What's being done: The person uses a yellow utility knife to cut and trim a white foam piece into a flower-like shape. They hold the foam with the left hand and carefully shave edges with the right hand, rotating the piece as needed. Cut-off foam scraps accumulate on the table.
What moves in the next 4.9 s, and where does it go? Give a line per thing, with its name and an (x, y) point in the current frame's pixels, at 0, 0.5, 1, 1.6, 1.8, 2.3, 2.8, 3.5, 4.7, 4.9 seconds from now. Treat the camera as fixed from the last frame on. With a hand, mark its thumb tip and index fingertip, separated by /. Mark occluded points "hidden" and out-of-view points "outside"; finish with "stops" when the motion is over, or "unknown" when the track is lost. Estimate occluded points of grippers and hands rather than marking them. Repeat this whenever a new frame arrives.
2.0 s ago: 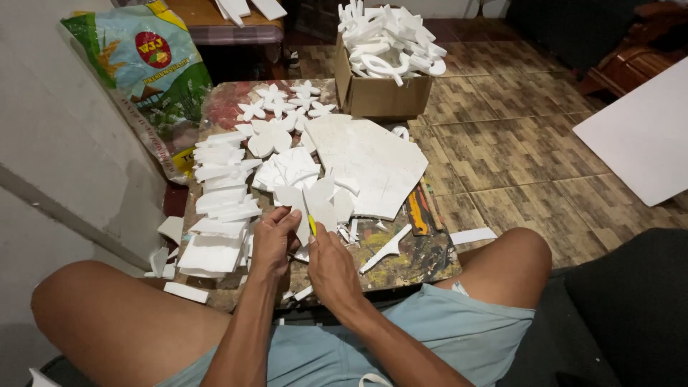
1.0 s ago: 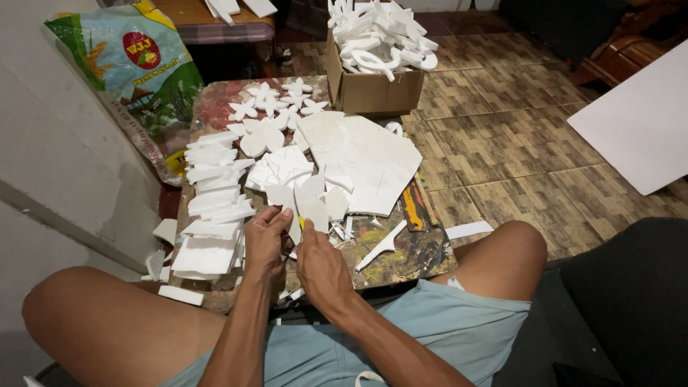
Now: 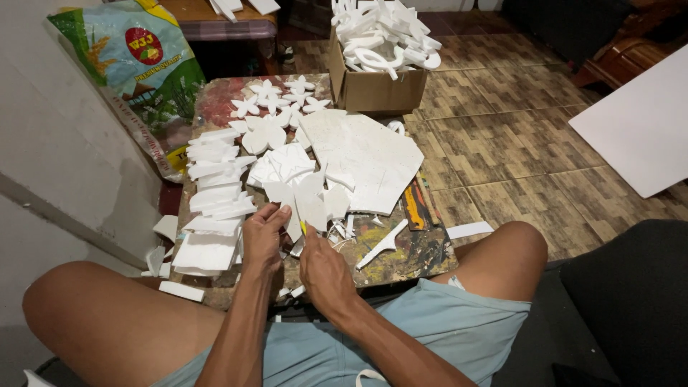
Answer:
yellow utility knife: (304, 228) (305, 230) (308, 234) (313, 240) (320, 246) (314, 212) (304, 207) (306, 214) (309, 225) (311, 228)
right hand: (307, 249)/(310, 229) (311, 251)/(313, 232) (310, 253)/(312, 235) (319, 264)/(318, 238) (318, 268)/(323, 247) (315, 231)/(312, 217) (303, 227)/(304, 212) (309, 237)/(310, 223) (314, 244)/(312, 229) (316, 250)/(315, 233)

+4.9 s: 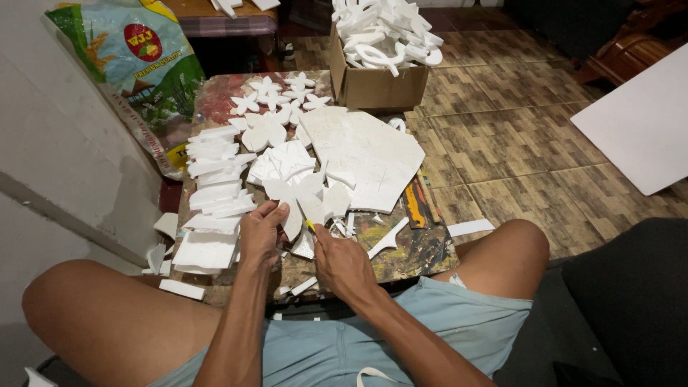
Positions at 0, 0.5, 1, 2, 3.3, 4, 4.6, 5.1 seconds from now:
yellow utility knife: (311, 226) (315, 233) (321, 239) (319, 205) (347, 218) (369, 207) (373, 203) (360, 208)
white foam flower-shaped piece: (301, 199) (301, 200) (303, 198) (306, 199) (311, 208) (329, 194) (321, 191) (316, 193)
left hand: (281, 207)/(278, 204) (282, 207)/(278, 203) (280, 205)/(275, 202) (300, 207)/(294, 200) (295, 212)/(295, 200) (282, 208)/(283, 211) (299, 213)/(297, 202) (299, 215)/(296, 206)
right hand: (316, 248)/(314, 231) (323, 256)/(319, 238) (334, 259)/(324, 240) (304, 222)/(312, 229) (321, 225)/(329, 217) (347, 212)/(352, 208) (358, 205)/(354, 210) (336, 218)/(342, 214)

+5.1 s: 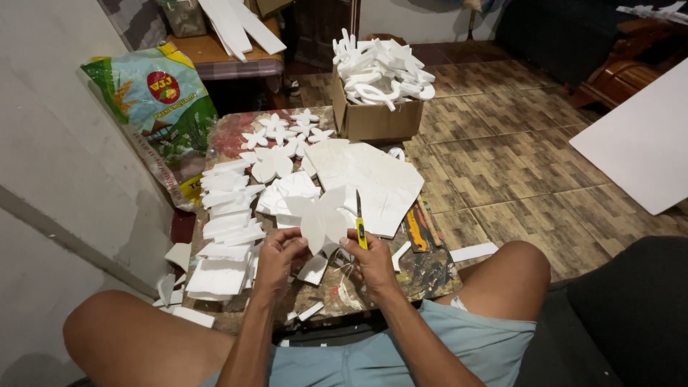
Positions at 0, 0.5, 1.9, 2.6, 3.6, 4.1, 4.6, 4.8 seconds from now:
yellow utility knife: (361, 231) (355, 221) (350, 230) (347, 235) (341, 249) (342, 241) (338, 247) (336, 247)
white foam flower-shaped piece: (320, 218) (331, 263) (331, 261) (303, 230) (300, 225) stops
left hand: (305, 240)/(302, 231) (293, 233)/(302, 220) (326, 251)/(318, 236) (323, 239)/(311, 232) (307, 237)/(297, 235) stops
right hand: (339, 241)/(345, 237) (342, 250)/(343, 237) (341, 252)/(340, 236) (330, 242)/(335, 242) (351, 267)/(342, 258) (357, 262)/(347, 250) (351, 264)/(345, 258) (352, 266)/(343, 258)

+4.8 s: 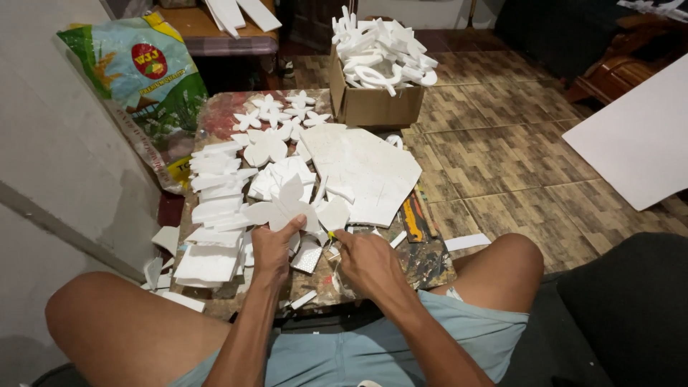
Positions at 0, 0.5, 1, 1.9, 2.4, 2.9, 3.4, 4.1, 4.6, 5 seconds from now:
yellow utility knife: (331, 234) (333, 236) (332, 237) (368, 237) (360, 231) (377, 235) (369, 234) (366, 233) (365, 233) (360, 233)
white foam flower-shaped piece: (292, 210) (292, 207) (293, 207) (315, 214) (324, 214) (323, 208) (322, 206) (318, 207) (318, 207) (310, 199)
left hand: (299, 224)/(287, 220) (295, 224)/(282, 219) (301, 218)/(288, 214) (299, 224)/(298, 226) (319, 227)/(317, 223) (306, 218)/(304, 216) (304, 219)/(304, 216) (302, 219)/(301, 216) (302, 219)/(302, 216) (308, 219)/(303, 216)
right hand: (347, 254)/(338, 246) (345, 257)/(339, 252) (345, 256)/(338, 252) (366, 237)/(365, 235) (345, 244)/(359, 233) (370, 234)/(374, 232) (358, 241)/(364, 236) (358, 244)/(363, 239) (354, 244)/(361, 237) (345, 246)/(354, 243)

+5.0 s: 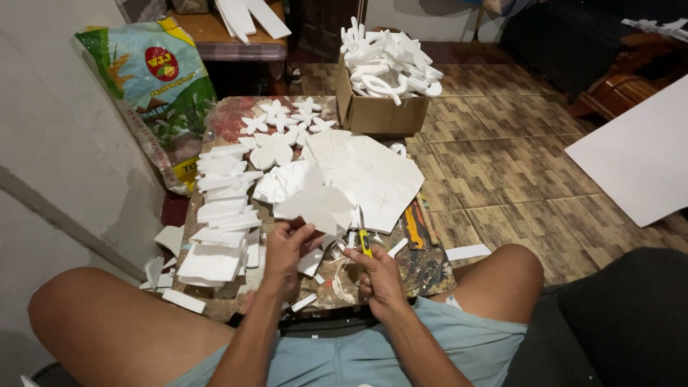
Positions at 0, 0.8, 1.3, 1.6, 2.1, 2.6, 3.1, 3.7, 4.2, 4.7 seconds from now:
yellow utility knife: (364, 241) (398, 192) (355, 218) (356, 219) (342, 227) (339, 230) (337, 233) (341, 223) stops
white foam flower-shaped piece: (316, 205) (351, 206) (327, 245) (318, 245) (313, 244) (312, 244) (313, 244) (311, 249) stops
left hand: (313, 225)/(308, 221) (338, 266)/(323, 221) (322, 242)/(317, 222) (325, 238)/(316, 226) (316, 230)/(310, 224) (316, 229)/(311, 225) (317, 230)/(311, 226) (311, 241)/(301, 225) stops
right hand: (349, 252)/(357, 250) (380, 197)/(387, 198) (338, 235)/(345, 225) (358, 230)/(355, 224) (355, 249)/(346, 226) (348, 250)/(342, 230) (345, 251)/(342, 232) (363, 226)/(346, 226) (358, 226)/(351, 230) (362, 225)/(356, 231)

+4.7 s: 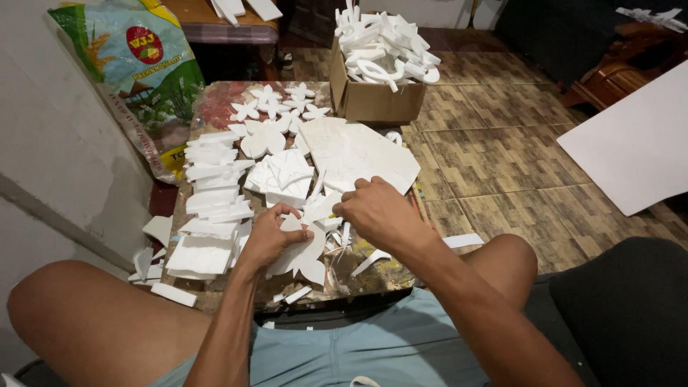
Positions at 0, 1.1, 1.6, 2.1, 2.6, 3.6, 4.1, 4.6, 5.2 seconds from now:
yellow utility knife: (333, 215) (334, 215) (330, 218) (335, 213) (336, 215) (333, 216) (365, 191) (334, 227) (342, 224)
white foam flower-shaped piece: (302, 241) (303, 240) (302, 241) (300, 238) (301, 239) (300, 240) (302, 239) (302, 248) (309, 199)
left hand: (305, 235)/(293, 217) (304, 234)/(294, 217) (304, 234)/(293, 218) (305, 234)/(292, 215) (308, 235)/(295, 215) (306, 235)/(291, 212) (302, 228)/(281, 206) (313, 243)/(300, 203) (296, 200)/(286, 196)
right hand: (355, 215)/(348, 221) (356, 215)/(351, 220) (346, 217)/(340, 223) (354, 215)/(348, 219) (352, 217)/(347, 223) (350, 214)/(346, 222) (375, 206)/(366, 202) (318, 255)/(324, 247) (320, 225)/(330, 236)

